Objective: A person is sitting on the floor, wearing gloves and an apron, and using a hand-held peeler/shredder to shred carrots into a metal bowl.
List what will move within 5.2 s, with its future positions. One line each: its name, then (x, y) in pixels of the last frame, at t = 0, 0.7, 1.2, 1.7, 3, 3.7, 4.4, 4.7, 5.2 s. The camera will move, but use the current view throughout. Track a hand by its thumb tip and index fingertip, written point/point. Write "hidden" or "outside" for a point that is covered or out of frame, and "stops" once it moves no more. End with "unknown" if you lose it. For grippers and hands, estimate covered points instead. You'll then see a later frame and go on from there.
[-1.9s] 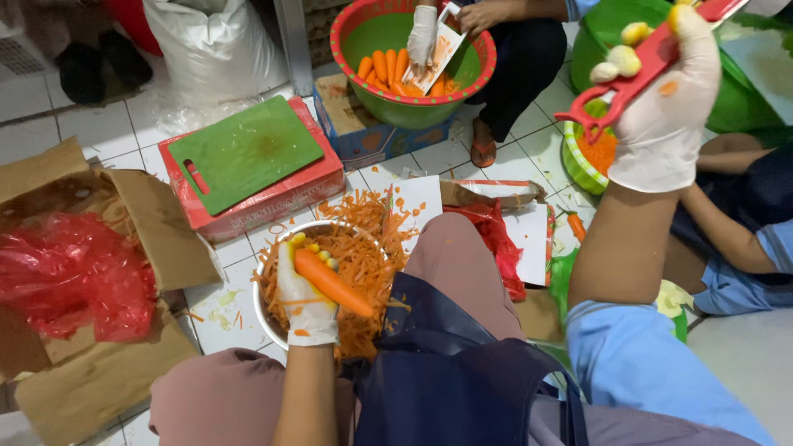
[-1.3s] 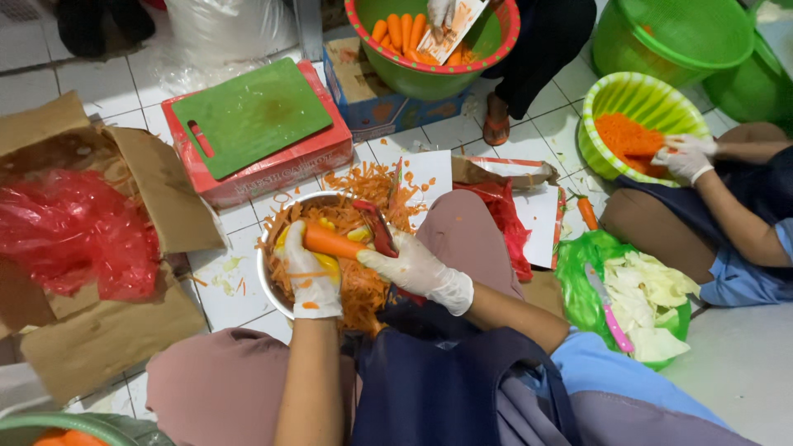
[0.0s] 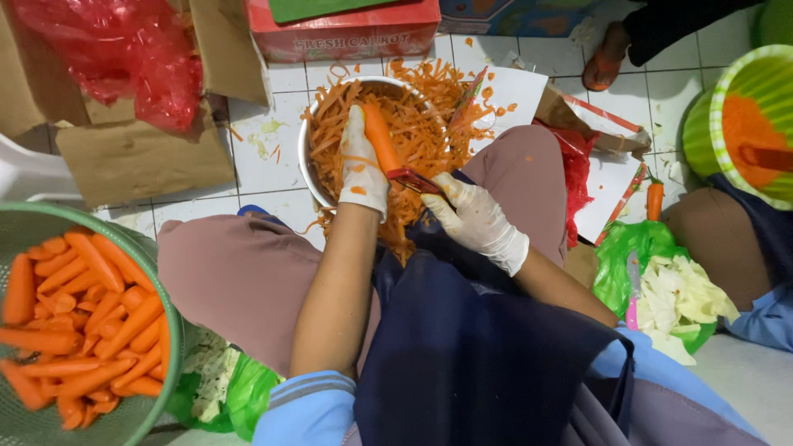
whole orange carrot: (380, 139) (369, 159) (359, 163) (370, 173) (367, 163) (378, 174) (375, 173) (376, 168) (369, 165)
red hand-held peeler: (419, 183) (402, 189) (397, 157) (403, 126) (387, 188) (409, 112) (421, 124) (391, 182) (386, 207)
left hand: (360, 104)/(361, 108) (355, 132)/(366, 135) (345, 136)/(368, 146) (351, 139)/(374, 145) (359, 137)/(370, 130) (368, 146)/(392, 155) (366, 143)/(378, 140) (367, 142)/(388, 150) (359, 138)/(379, 151)
right hand: (428, 207)/(433, 194) (404, 203)/(411, 200) (407, 183)/(415, 170) (407, 154)/(420, 161) (393, 202)/(403, 193) (418, 147)/(427, 142) (423, 152)/(435, 143) (401, 203)/(414, 190) (399, 224)/(408, 212)

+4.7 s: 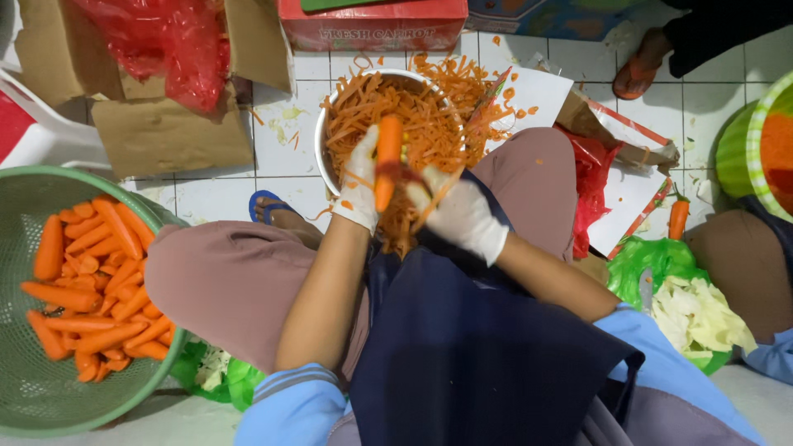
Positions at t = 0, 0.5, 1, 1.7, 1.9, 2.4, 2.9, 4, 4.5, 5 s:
whole orange carrot: (388, 160) (382, 157) (382, 153) (385, 158) (396, 181) (391, 159) (404, 169) (389, 157) (404, 158) (411, 157)
red hand-held peeler: (401, 175) (395, 198) (392, 193) (399, 179) (419, 148) (418, 160) (436, 125) (418, 177) stops
left hand: (381, 133)/(401, 142) (374, 129)/(393, 143) (376, 133)/(397, 142) (374, 135)/(405, 148) (381, 139)/(420, 143) (385, 135)/(407, 162) (419, 173)/(412, 153) (407, 172)/(390, 159) (409, 179)/(409, 165) (413, 179)/(411, 167)
right hand: (409, 197)/(424, 184) (405, 217)/(415, 206) (405, 213)/(415, 204) (418, 206)/(418, 196) (434, 168)/(427, 161) (430, 190)/(434, 175) (447, 156)/(447, 147) (458, 183)/(459, 170) unknown

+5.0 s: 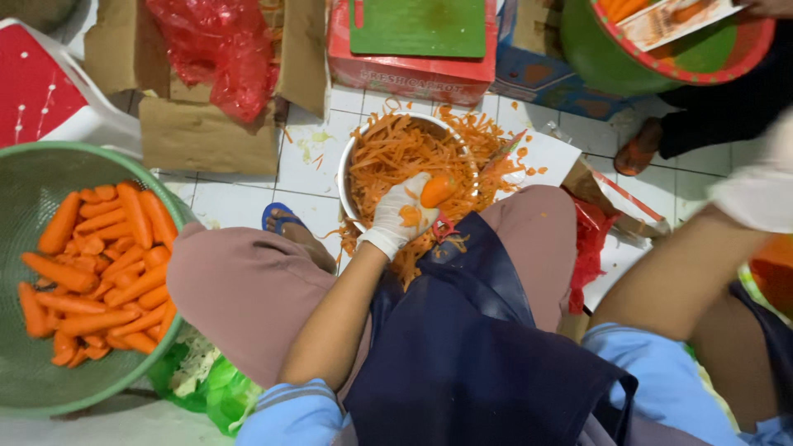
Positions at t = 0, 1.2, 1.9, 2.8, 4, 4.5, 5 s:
whole orange carrot: (434, 193) (384, 173) (393, 170) (258, 205) (370, 146) (404, 131) (407, 130)
flat metal grater: hidden hidden (71, 163) (155, 170) (735, 223) (704, 219) hidden
left hand: (432, 213)/(432, 202) (333, 208)/(306, 201) (371, 183)/(324, 199) (289, 198)/(269, 192) (403, 149)/(373, 142) (431, 135)/(414, 135) (432, 139)/(412, 129)

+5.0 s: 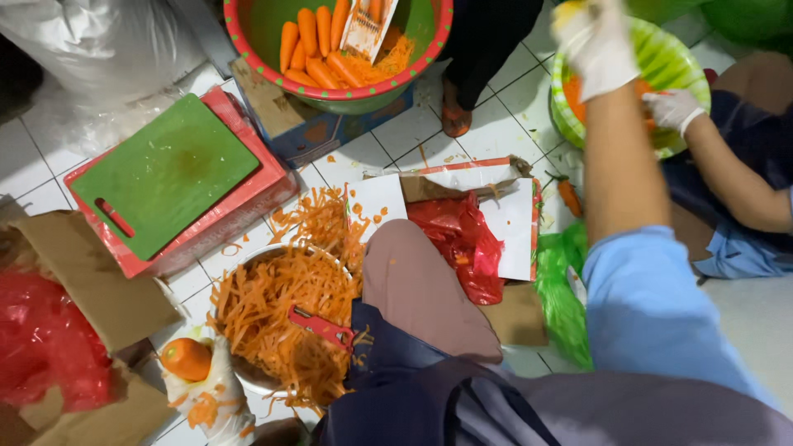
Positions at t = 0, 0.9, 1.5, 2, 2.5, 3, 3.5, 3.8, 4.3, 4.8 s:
whole orange carrot: (187, 359) (196, 367) (231, 361) (262, 352) (265, 363) (257, 363) (261, 365) (255, 376) (250, 391) (247, 395)
red hand-held peeler: (322, 327) (319, 331) (281, 315) (296, 358) (300, 316) (294, 320) (285, 343) (284, 340) stops
left hand: (219, 340)/(194, 348) (225, 355)/(196, 360) (259, 356)/(226, 349) (288, 356)/(262, 345) (290, 371)/(271, 356) (286, 362)/(262, 357) (291, 368)/(283, 360) (268, 390)/(267, 385) (255, 394)/(252, 391) (250, 406)/(247, 399)
right hand: (570, 3)/(565, 10) (295, 325)/(303, 320) (278, 340)/(286, 313) (277, 385)/(277, 348) (299, 353)/(318, 304) (310, 349)/(297, 324) (303, 364)/(303, 334) (310, 362)/(302, 337) (303, 373)/(303, 347) (300, 375)/(305, 345)

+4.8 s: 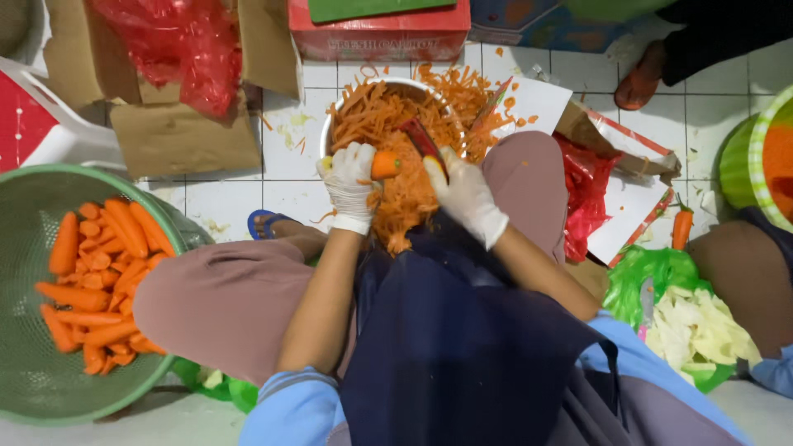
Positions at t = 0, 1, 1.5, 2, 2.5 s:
whole orange carrot: (369, 165) (314, 152) (329, 133) (384, 133) (465, 144)
red hand-held peeler: (425, 145) (406, 159) (396, 146) (445, 143) (501, 181)
left hand: (362, 177)/(371, 166) (306, 132)/(314, 145) (304, 118)/(324, 132) (370, 111)/(384, 126) (443, 150)/(440, 137)
right hand: (421, 178)/(431, 163) (407, 183)/(415, 166) (398, 174)/(406, 161) (416, 154)/(424, 157) (480, 176)/(478, 182)

